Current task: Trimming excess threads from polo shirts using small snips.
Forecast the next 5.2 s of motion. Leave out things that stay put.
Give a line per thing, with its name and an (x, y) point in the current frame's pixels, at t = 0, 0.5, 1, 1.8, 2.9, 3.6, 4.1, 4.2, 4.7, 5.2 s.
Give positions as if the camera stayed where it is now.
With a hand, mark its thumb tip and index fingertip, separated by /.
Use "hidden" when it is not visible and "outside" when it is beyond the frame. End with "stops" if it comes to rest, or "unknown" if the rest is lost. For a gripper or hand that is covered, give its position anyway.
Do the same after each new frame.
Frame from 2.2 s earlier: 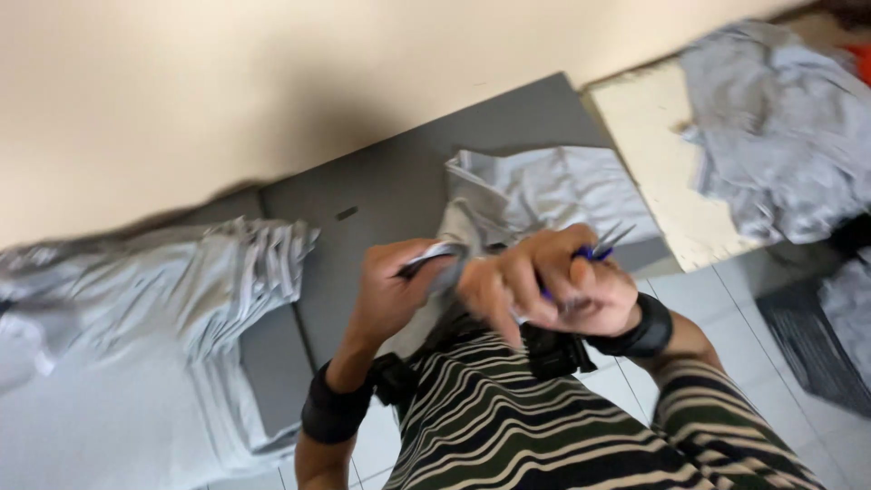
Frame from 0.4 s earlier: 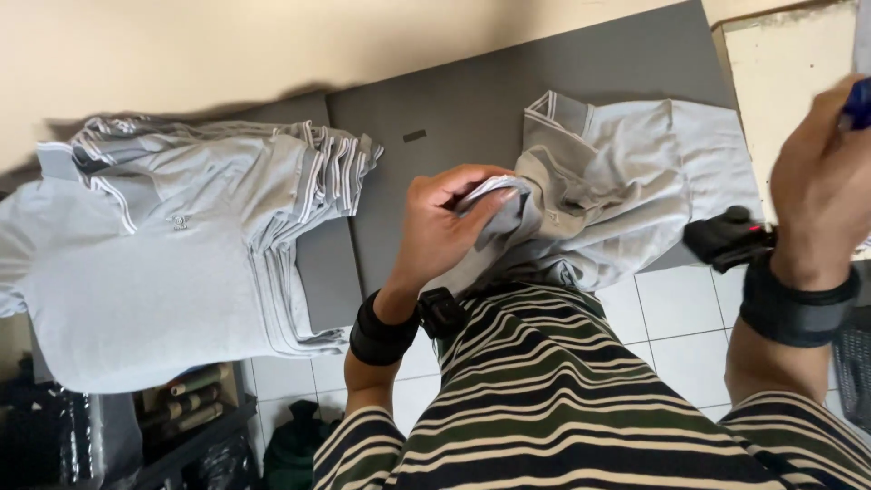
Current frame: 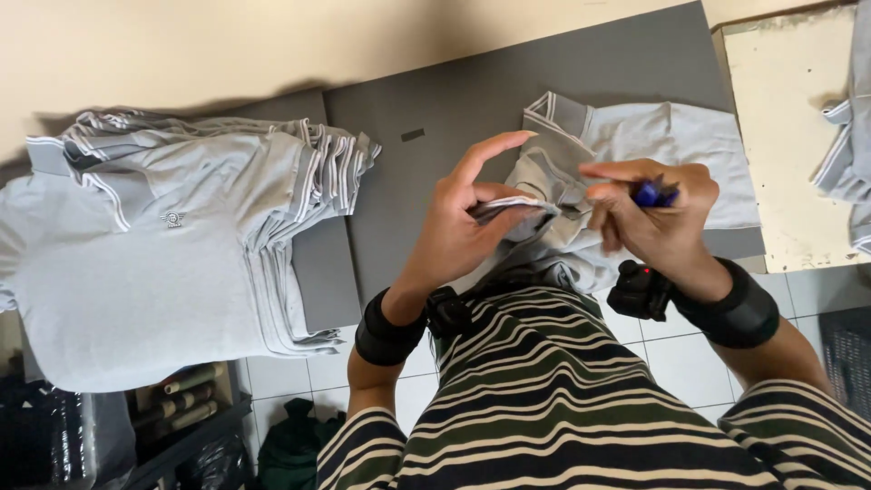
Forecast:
light grey polo shirt: (599, 170) (609, 160) (618, 174) (632, 153) (568, 205) (583, 200) (526, 206) (543, 210) (544, 192) (531, 199)
blue thread snips: (653, 195) (593, 235) (577, 257) (608, 208) (705, 146) (677, 146) (559, 144) (527, 123) (563, 76) (559, 107)
left hand: (531, 206)/(525, 138) (519, 206)/(526, 195) (521, 208)/(532, 202) (529, 187)/(533, 191) (509, 227)/(508, 191) (466, 154)/(474, 160) (364, 175)/(368, 170) (409, 204)/(375, 186) (376, 146)/(377, 119) (348, 106)/(364, 102)
right hand: (598, 187)/(591, 179) (539, 216)/(537, 203) (537, 247)/(542, 205) (550, 203)/(563, 181) (657, 127)/(645, 150) (636, 137)/(607, 179) (503, 198)/(539, 155) (496, 184)/(512, 135) (531, 124)/(568, 109) (531, 157)/(562, 141)

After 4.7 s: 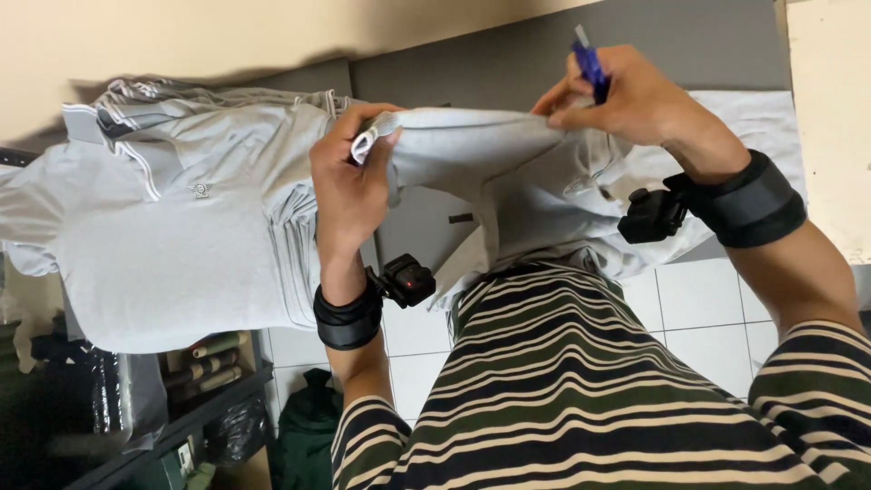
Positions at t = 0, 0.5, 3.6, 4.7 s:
light grey polo shirt: (565, 184) (552, 190) (520, 105) (544, 137)
blue thread snips: (589, 64) (584, 97) hidden (734, 53)
left hand: (396, 134)/(398, 106) (368, 92)/(384, 89) (302, 136)/(290, 143) (407, 236)/(382, 194)
right hand: (555, 114)/(594, 98) (554, 149)/(586, 132) unknown

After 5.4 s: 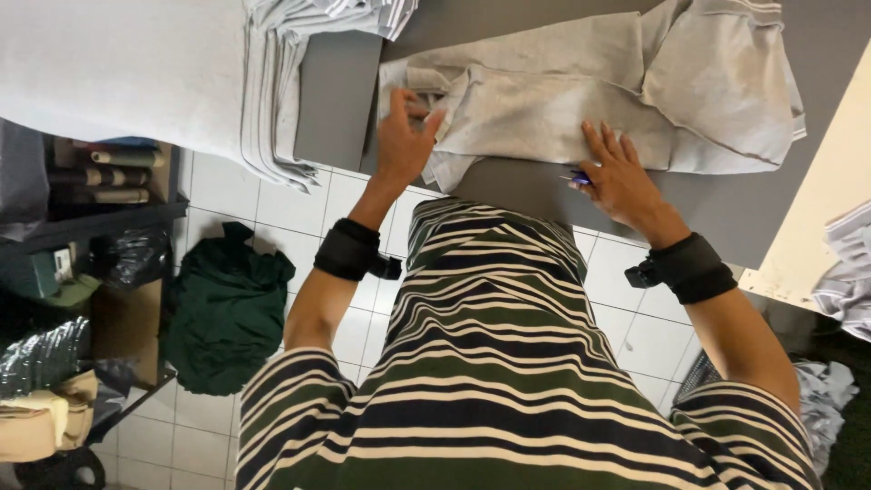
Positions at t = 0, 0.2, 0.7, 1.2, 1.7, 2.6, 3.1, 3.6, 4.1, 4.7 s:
light grey polo shirt: (606, 102) (603, 112) (618, 109) (629, 104) (627, 104) (612, 99) (620, 99) (615, 99) (618, 100) (619, 105)
blue thread snips: (578, 177) (581, 197) (593, 193) (587, 163) (534, 145) (557, 174) (546, 168) (531, 170) (544, 169) (545, 162)
left hand: (443, 114)/(419, 96) (456, 124)/(445, 88) (456, 126)/(446, 75) (481, 153)/(469, 70) (487, 158)/(473, 77) (495, 168)/(507, 141) (478, 148)/(501, 120) (492, 154)/(510, 130) (492, 162)/(511, 131) (511, 153)/(521, 128)
right hand: (574, 191)/(584, 176) (573, 206)/(580, 191) (580, 205)/(590, 193) (570, 163)/(571, 151) (502, 149)/(507, 143) (508, 168)/(511, 149) (525, 181)/(543, 149) (516, 183)/(526, 147) (527, 176)/(538, 150) (526, 169)/(533, 139)

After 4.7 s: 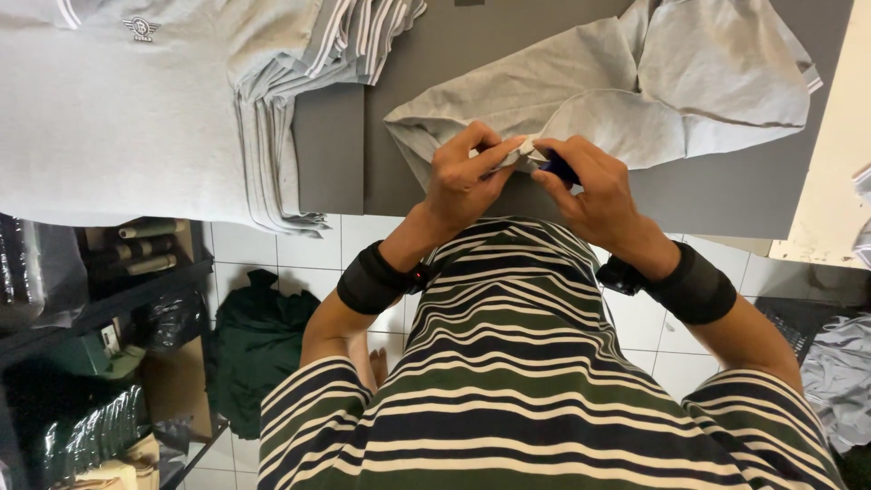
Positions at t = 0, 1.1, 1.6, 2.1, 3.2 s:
blue thread snips: (553, 163) (549, 153) (558, 161) (595, 154) (611, 197)
left hand: (516, 159)/(523, 134) (520, 162)/(525, 138) (526, 163)/(529, 140) (516, 166)/(505, 144) (507, 186)/(484, 175)
right hand: (535, 173)/(537, 143) (540, 169)/(540, 130) (538, 169)/(537, 133) (570, 156)/(574, 150) (556, 184)/(556, 155)

